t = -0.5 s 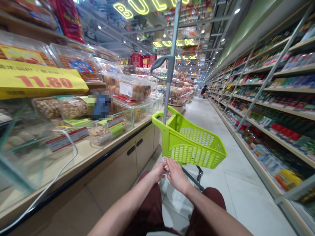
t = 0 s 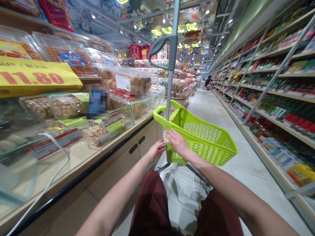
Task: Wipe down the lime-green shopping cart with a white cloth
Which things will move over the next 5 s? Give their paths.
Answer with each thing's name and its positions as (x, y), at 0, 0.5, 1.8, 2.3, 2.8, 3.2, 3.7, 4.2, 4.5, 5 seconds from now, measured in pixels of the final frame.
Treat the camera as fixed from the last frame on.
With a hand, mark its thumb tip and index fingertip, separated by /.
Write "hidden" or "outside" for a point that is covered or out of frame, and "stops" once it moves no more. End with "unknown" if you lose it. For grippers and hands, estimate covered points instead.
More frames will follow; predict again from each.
white cloth: (166, 137) (170, 141) (179, 144) (185, 139) (197, 136) (197, 139) (208, 146) (213, 155) (219, 151) (233, 153)
left hand: (164, 144)/(164, 143) (162, 156)/(163, 147) (170, 155)/(171, 146) (174, 157)/(176, 147) (183, 160)/(185, 150) (185, 159)/(188, 150) (194, 160)/(198, 152) (204, 163)/(207, 155) (208, 163)/(211, 153) (215, 166)/(220, 156)
right hand: (172, 141)/(164, 136) (169, 149)/(165, 147) (180, 149)/(175, 145) (185, 146)/(180, 142) (198, 144)/(192, 138) (197, 146)/(192, 140) (210, 154)/(205, 147) (216, 161)/(211, 153) (220, 158)/(215, 151) (234, 160)/(231, 152)

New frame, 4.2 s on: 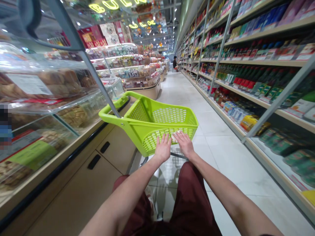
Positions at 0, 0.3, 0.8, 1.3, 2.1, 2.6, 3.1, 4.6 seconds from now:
white cloth: (176, 136) (182, 131) (193, 128) (190, 127) (170, 129) (159, 124) (156, 132) (129, 128)
left hand: (168, 149)/(171, 138) (172, 147)/(174, 135) (179, 146)/(182, 136) (177, 145)/(180, 134) (163, 144)/(164, 133) (154, 143)/(155, 132) (150, 143)/(151, 132) (125, 147)/(124, 135)
right hand: (180, 141)/(174, 135) (183, 137)/(178, 132) (194, 134)/(191, 128) (193, 134)/(189, 127) (172, 135)/(166, 130) (163, 131)/(157, 124) (159, 138)/(152, 132) (130, 136)/(124, 133)

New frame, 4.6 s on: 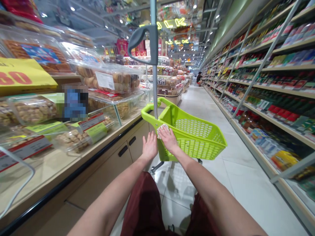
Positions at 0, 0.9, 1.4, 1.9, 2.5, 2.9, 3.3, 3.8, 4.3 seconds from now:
lime-green shopping cart: (182, 131) (182, 131) (183, 129) (183, 129) (185, 131) (184, 134) (182, 139) (177, 141) (174, 140)
white cloth: (162, 130) (177, 143) (190, 143) (194, 145) (188, 137) (190, 138) (182, 131) (174, 132) (192, 131)
left hand: (155, 146)/(156, 135) (163, 149)/(165, 138) (179, 152)/(182, 142) (179, 147)/(182, 136) (156, 125)/(155, 116) (157, 133)/(158, 122) (163, 134)/(164, 127) (170, 136)/(167, 132) (175, 138)/(166, 123)
right hand: (162, 137)/(158, 133) (178, 148)/(172, 144) (191, 150)/(185, 145) (198, 151)/(192, 146) (195, 142)/(189, 135) (195, 141)/(189, 137) (187, 134)/(182, 128) (180, 139)/(172, 129) (198, 136)/(190, 129)

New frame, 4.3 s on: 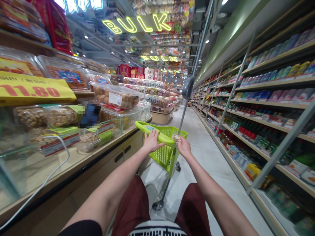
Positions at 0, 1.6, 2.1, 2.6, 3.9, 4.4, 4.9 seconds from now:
lime-green shopping cart: (164, 144) (164, 148) (164, 148) (165, 147) (170, 147) (175, 149) (175, 149)
white cloth: (176, 138) (171, 139) (171, 140) (177, 143) (160, 135) (177, 141) (180, 143)
left hand: (165, 143)/(159, 132) (170, 143)/(172, 138) (169, 143)/(172, 138) (172, 147)/(178, 139) (158, 138)/(162, 134) (172, 144)/(177, 139) (176, 146)/(180, 141)

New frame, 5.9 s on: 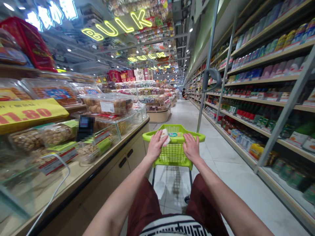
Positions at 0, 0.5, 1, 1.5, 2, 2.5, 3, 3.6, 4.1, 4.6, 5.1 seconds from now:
white cloth: (165, 137) (168, 138) (177, 135) (173, 137) (180, 136) (190, 136) (181, 135) (182, 136) (187, 135) (182, 135) (169, 138)
left hand: (162, 142)/(166, 137) (167, 142)/(165, 129) (158, 146)/(160, 135) (159, 146)/(160, 135) (158, 146)/(158, 135) (156, 146)/(157, 135) (156, 146)/(158, 135) (155, 146)/(157, 135) (155, 146)/(157, 135) (160, 146)/(162, 136) (162, 146)/(161, 137)
right hand: (185, 143)/(183, 135) (172, 142)/(169, 135) (182, 144)/(176, 138) (176, 146)/(170, 141) (187, 146)/(181, 140) (191, 144)/(186, 137) (185, 144)/(180, 137) (187, 144)/(183, 135) (187, 143)/(183, 133) (184, 143)/(179, 134) (173, 147)/(167, 139)

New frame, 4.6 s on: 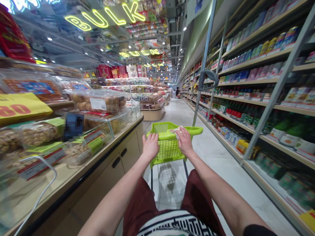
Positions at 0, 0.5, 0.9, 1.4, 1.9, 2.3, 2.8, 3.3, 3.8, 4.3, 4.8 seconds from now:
lime-green shopping cart: (170, 141) (169, 142) (168, 142) (168, 143) (168, 143) (168, 143) (164, 143) (162, 145) (162, 143) stops
white cloth: (177, 132) (166, 135) (177, 133) (186, 130) (177, 133) (183, 131) (183, 133) (180, 139) (185, 137) (189, 135) (185, 136)
left hand: (157, 144)/(158, 134) (158, 144)/(157, 135) (159, 143)/(158, 136) (163, 144)/(161, 138) (161, 144)/(160, 139) (161, 144)/(160, 139) (173, 148)/(169, 139) (181, 148)/(175, 142) (177, 150)/(173, 139) (174, 152)/(171, 140) (175, 153)/(175, 140)
right hand: (180, 140)/(175, 131) (169, 144)/(164, 136) (178, 140)/(173, 132) (187, 137)/(183, 130) (181, 140)/(176, 132) (186, 138)/(182, 130) (187, 139)/(182, 132) (185, 146)/(178, 139) (187, 144)/(181, 138) (189, 143)/(183, 137) (187, 144)/(180, 139)

